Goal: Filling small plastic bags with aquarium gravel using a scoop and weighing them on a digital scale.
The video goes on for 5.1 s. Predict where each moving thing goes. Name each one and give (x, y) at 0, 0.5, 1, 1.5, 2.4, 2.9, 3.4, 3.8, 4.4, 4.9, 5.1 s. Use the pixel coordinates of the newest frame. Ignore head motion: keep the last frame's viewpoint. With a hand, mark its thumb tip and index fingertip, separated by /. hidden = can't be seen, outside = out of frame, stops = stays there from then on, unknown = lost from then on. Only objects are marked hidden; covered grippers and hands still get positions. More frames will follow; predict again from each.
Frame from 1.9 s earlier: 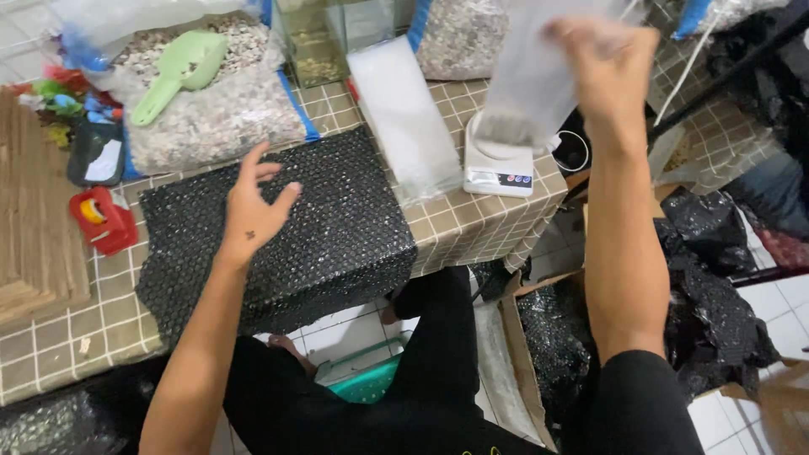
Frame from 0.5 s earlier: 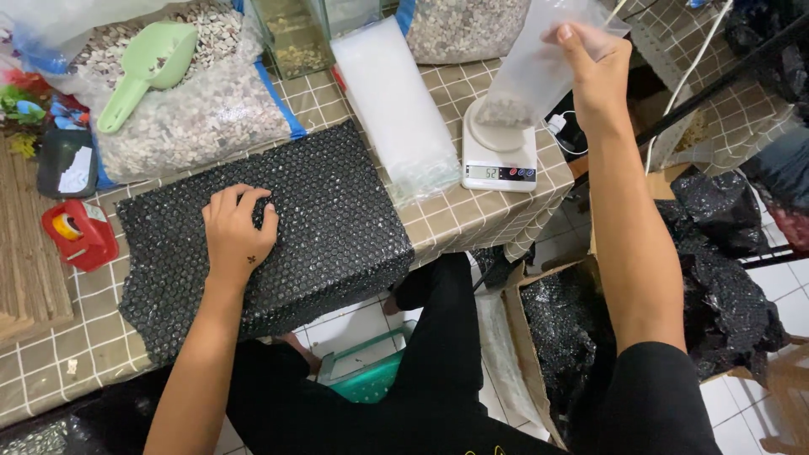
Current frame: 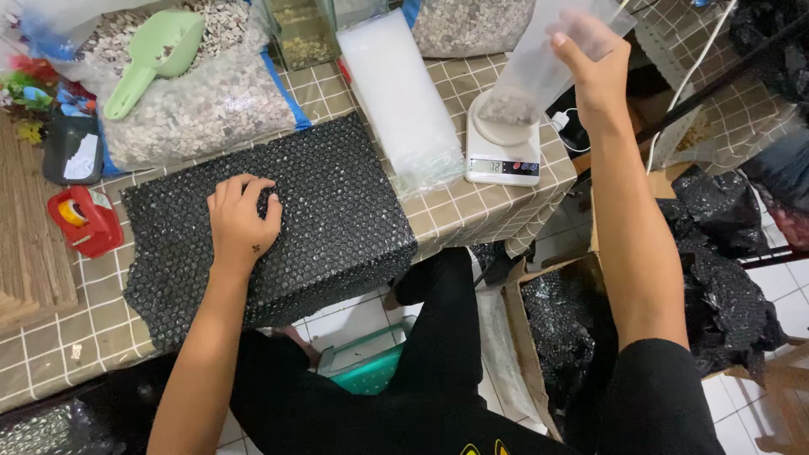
small clear plastic bag with gravel: (541, 63) (542, 63) (542, 63) (524, 47) (200, 113) (146, 54) (120, 52) (119, 55) (164, 83) (300, 156) (337, 185)
left hand: (273, 197)/(274, 185) (272, 199)/(272, 186) (272, 200)/(271, 187) (331, 215)/(306, 159) (222, 141)/(246, 149) (144, 46)/(174, 52) outside/(161, 0) (95, 8)/(157, 2) (193, 100)/(203, 94) (328, 253)/(329, 215) (319, 249)/(289, 163)
right hand: (555, 37)/(560, 16) (551, 57)/(556, 39) (546, 66)/(549, 52) (523, 39)/(519, 52) (309, 152)/(296, 157) (285, 204)/(280, 203) (285, 205)/(281, 201) (286, 205)/(279, 202) (285, 183)/(274, 194) (281, 161)/(280, 159) (305, 161)/(317, 160)

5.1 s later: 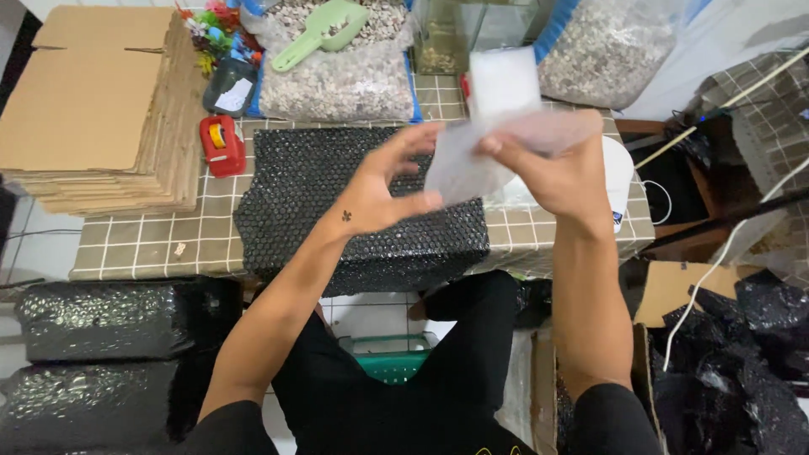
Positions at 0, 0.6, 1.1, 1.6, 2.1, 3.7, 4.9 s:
small clear plastic bag with gravel: (493, 152) (536, 166) (603, 119) (676, 115) (659, 119) (664, 116) (668, 121)
left hand: (448, 205)/(443, 129) (530, 146)/(526, 166) (491, 134)/(495, 101) (386, 174)/(385, 161) (388, 175)/(383, 156) (383, 176)/(379, 161) (383, 176)/(379, 163)
right hand: (475, 125)/(485, 126) (548, 183)/(542, 153) (611, 122)/(599, 129) (700, 103)/(688, 113) (679, 113)/(668, 119) (719, 77)/(743, 73) (765, 62)/(714, 82)

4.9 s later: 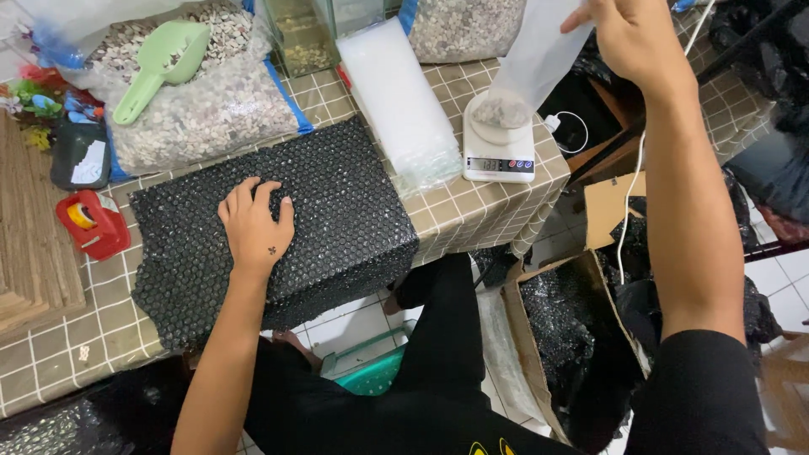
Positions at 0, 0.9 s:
left hand: (286, 199)/(278, 186) (163, 100)/(133, 85)
right hand: outside/(563, 12) (599, 26)/(576, 16)

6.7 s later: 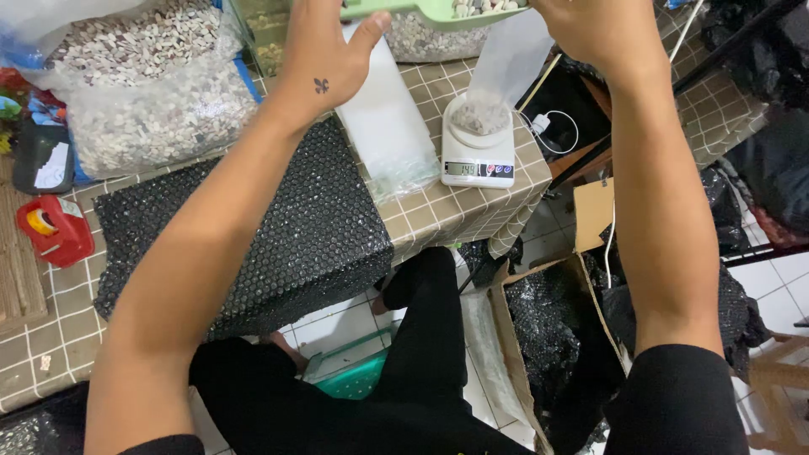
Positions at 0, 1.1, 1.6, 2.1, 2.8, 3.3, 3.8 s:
light green plastic scoop: hidden (425, 15) (424, 22) (412, 28) (409, 27) (405, 29) (406, 33)

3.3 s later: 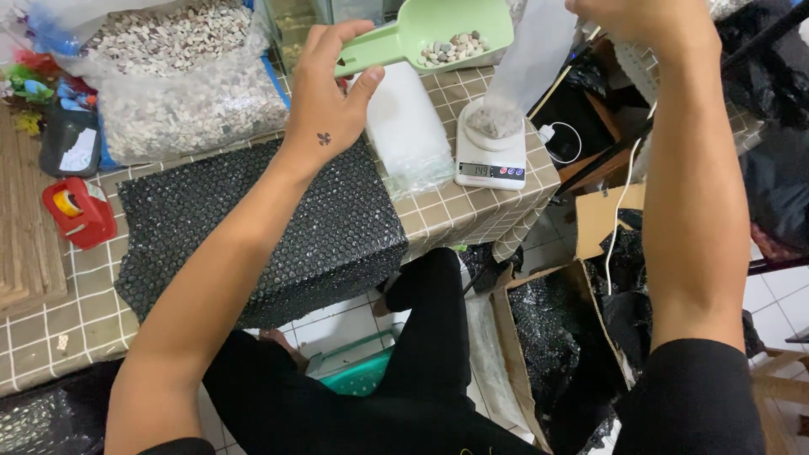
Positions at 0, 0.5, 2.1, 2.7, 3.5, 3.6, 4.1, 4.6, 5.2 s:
small clear plastic bag with gravel: hidden (511, 87) (531, 71) (535, 82) (400, 177) (375, 189) (296, 214) (310, 212) (354, 187)
light green plastic scoop: (436, 35) (437, 40) (148, 62) stops
left hand: (377, 63)/(372, 26) (385, 70)/(381, 32) (95, 69)/(85, 77) (128, 90)/(50, 47) (347, 203)/(315, 91) (344, 222)/(294, 96) (230, 191)/(266, 182) (217, 200)/(251, 188) (356, 271)/(350, 252)

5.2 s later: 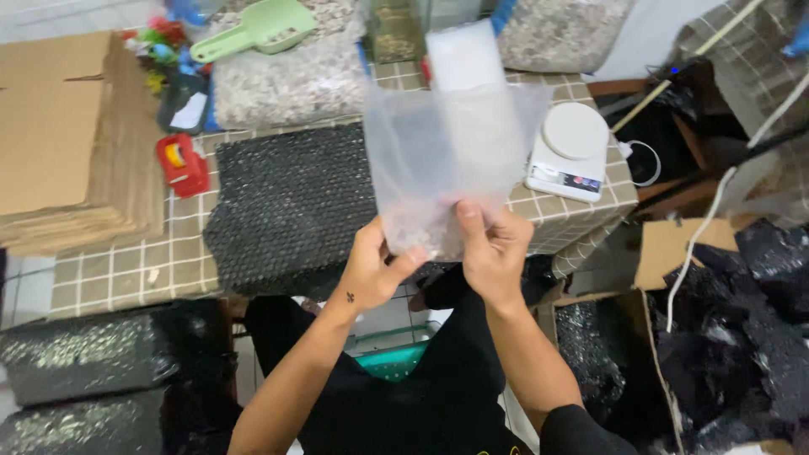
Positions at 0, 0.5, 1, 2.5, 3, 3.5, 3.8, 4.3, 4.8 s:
small clear plastic bag with gravel: (442, 167) (486, 157) (507, 166) (404, 248) (400, 234) (375, 199) (385, 201) (360, 177) (389, 174)
left hand: (430, 249)/(424, 231) (444, 221)/(454, 228) (466, 235)/(480, 244) (395, 244)/(368, 203) (349, 239)/(344, 255) (372, 329)/(375, 244) (398, 258)/(398, 251) (345, 190)/(356, 226) (347, 181)/(394, 190)
right hand: (461, 200)/(447, 219) (510, 221)/(501, 232) (547, 254)/(532, 269) (458, 184)/(448, 211) (452, 209)/(434, 224) (459, 220)/(440, 233) (435, 255)/(435, 239) (441, 178)/(430, 191) (394, 275)/(379, 197)

